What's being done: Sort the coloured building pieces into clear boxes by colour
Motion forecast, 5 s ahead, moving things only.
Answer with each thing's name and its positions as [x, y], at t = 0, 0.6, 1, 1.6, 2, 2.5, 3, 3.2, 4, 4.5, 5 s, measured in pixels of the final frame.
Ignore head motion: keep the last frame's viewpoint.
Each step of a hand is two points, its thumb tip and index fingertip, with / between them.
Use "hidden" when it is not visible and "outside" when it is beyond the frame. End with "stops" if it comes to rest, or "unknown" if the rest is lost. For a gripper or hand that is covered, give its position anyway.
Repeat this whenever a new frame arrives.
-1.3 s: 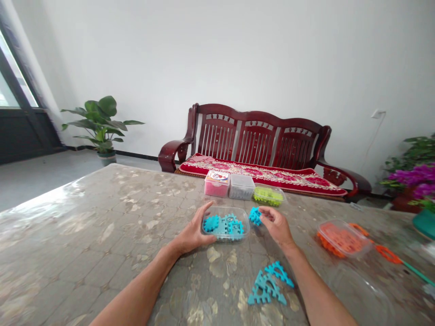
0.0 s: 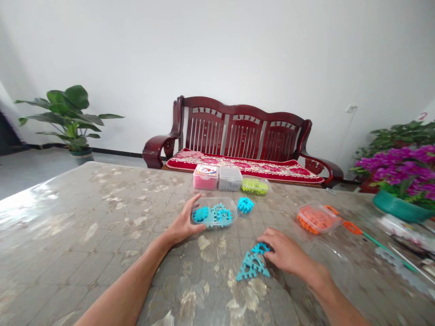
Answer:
bright blue triangle piece: [261, 248] [244, 211] [217, 216] [216, 220] hidden hidden hidden hidden hidden hidden hidden
teal triangle piece: [257, 264] [257, 264] [257, 264] [257, 264] [257, 264] [255, 252] [223, 204] [216, 209] [215, 209] hidden hidden
right hand: [270, 255]/[258, 246] [252, 220]/[244, 209] [224, 218]/[214, 214] [222, 218]/[212, 222] [245, 235]/[241, 233] [262, 256]/[252, 250] [223, 203]/[229, 202] [219, 204]/[222, 199] [226, 203]/[222, 205] [248, 208]/[250, 197] [244, 204]/[247, 191]

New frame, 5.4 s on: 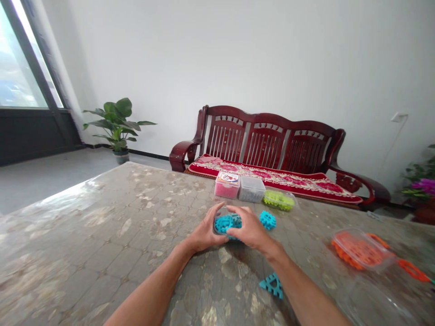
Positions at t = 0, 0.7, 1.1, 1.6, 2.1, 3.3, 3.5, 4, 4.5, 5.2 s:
blue square frame piece: [268, 218] [268, 217] [268, 217] [251, 219] [248, 224] [233, 218] [232, 221] [229, 223] [231, 222] hidden
right hand: [232, 229]/[228, 207] [267, 221]/[271, 210] [268, 222]/[270, 211] [254, 224]/[249, 211] [256, 219]/[250, 217] [237, 223]/[233, 209] [235, 223]/[229, 215] [234, 224]/[230, 225] [243, 219]/[237, 220] [282, 269]/[267, 260]

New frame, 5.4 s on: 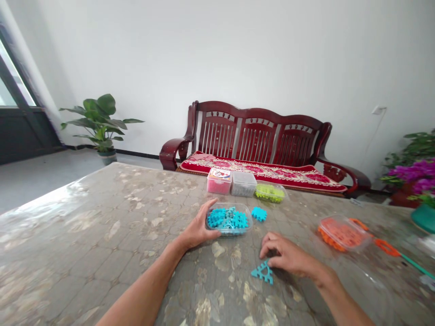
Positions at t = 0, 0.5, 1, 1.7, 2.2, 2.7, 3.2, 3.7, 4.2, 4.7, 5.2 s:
teal triangle piece: [264, 272] [253, 260] [252, 258] [240, 219] [231, 217] [233, 216] [234, 217] [231, 216] [231, 216] [232, 217] [229, 217]
right hand: [272, 264]/[263, 262] [264, 258]/[264, 262] [264, 265]/[259, 257] [252, 226]/[255, 229] [241, 225]/[245, 227] [246, 214]/[245, 218] [246, 217]/[239, 217] [245, 220]/[240, 221] [246, 225]/[241, 222] [248, 214]/[245, 217] [238, 217]/[236, 214]

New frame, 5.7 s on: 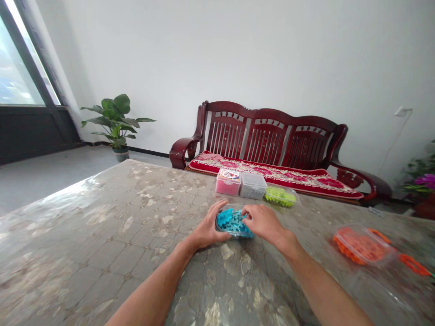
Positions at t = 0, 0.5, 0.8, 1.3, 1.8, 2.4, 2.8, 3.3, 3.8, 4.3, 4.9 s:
solid blue square piece: [268, 217] [268, 217] [268, 217] [268, 217] [270, 216] [244, 214] [239, 216] stops
blue square frame piece: hidden hidden hidden hidden hidden [276, 216] [276, 216] [268, 217] [263, 210] [250, 222] hidden
right hand: [247, 220]/[242, 217] [231, 218]/[227, 218] [230, 222]/[226, 222] [259, 205]/[255, 203] [269, 221]/[269, 208] [245, 219]/[242, 204] [245, 220]/[240, 221] [267, 225]/[263, 212] [263, 219]/[258, 201] [256, 222]/[250, 222] [268, 222]/[265, 214]

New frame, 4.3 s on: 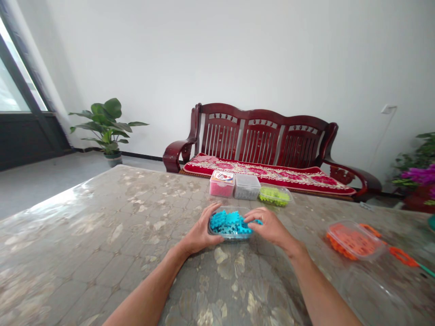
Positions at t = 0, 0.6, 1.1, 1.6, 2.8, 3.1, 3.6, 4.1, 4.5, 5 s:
blue square frame piece: [259, 221] [263, 219] [248, 212] [232, 221] [231, 221] [236, 224] [236, 224] [235, 223] [240, 220] [239, 221]
left hand: [225, 238]/[221, 205] [225, 239]/[221, 205] [225, 238]/[221, 204] [224, 239]/[220, 205] [224, 240]/[225, 216] stops
right hand: [250, 223]/[244, 224] [263, 223]/[260, 214] [248, 216]/[248, 197] [232, 226]/[223, 221] [237, 223]/[228, 221] [264, 221]/[257, 214] [258, 248]/[248, 238] [239, 233]/[234, 231] [246, 215]/[242, 216] [241, 225]/[231, 219]

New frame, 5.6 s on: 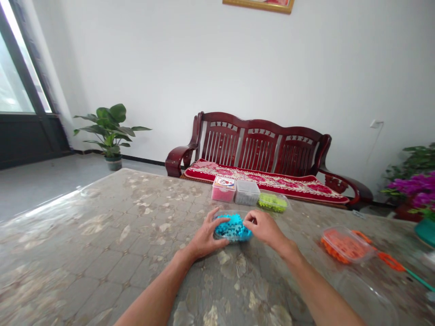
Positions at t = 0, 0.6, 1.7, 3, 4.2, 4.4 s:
blue square frame piece: [245, 225] [253, 220] [244, 226] hidden hidden hidden
right hand: [247, 222]/[245, 225] [257, 214]/[256, 213] [249, 224]/[243, 225] [328, 298]/[315, 279] [308, 251]/[301, 235] [316, 258]/[309, 251]

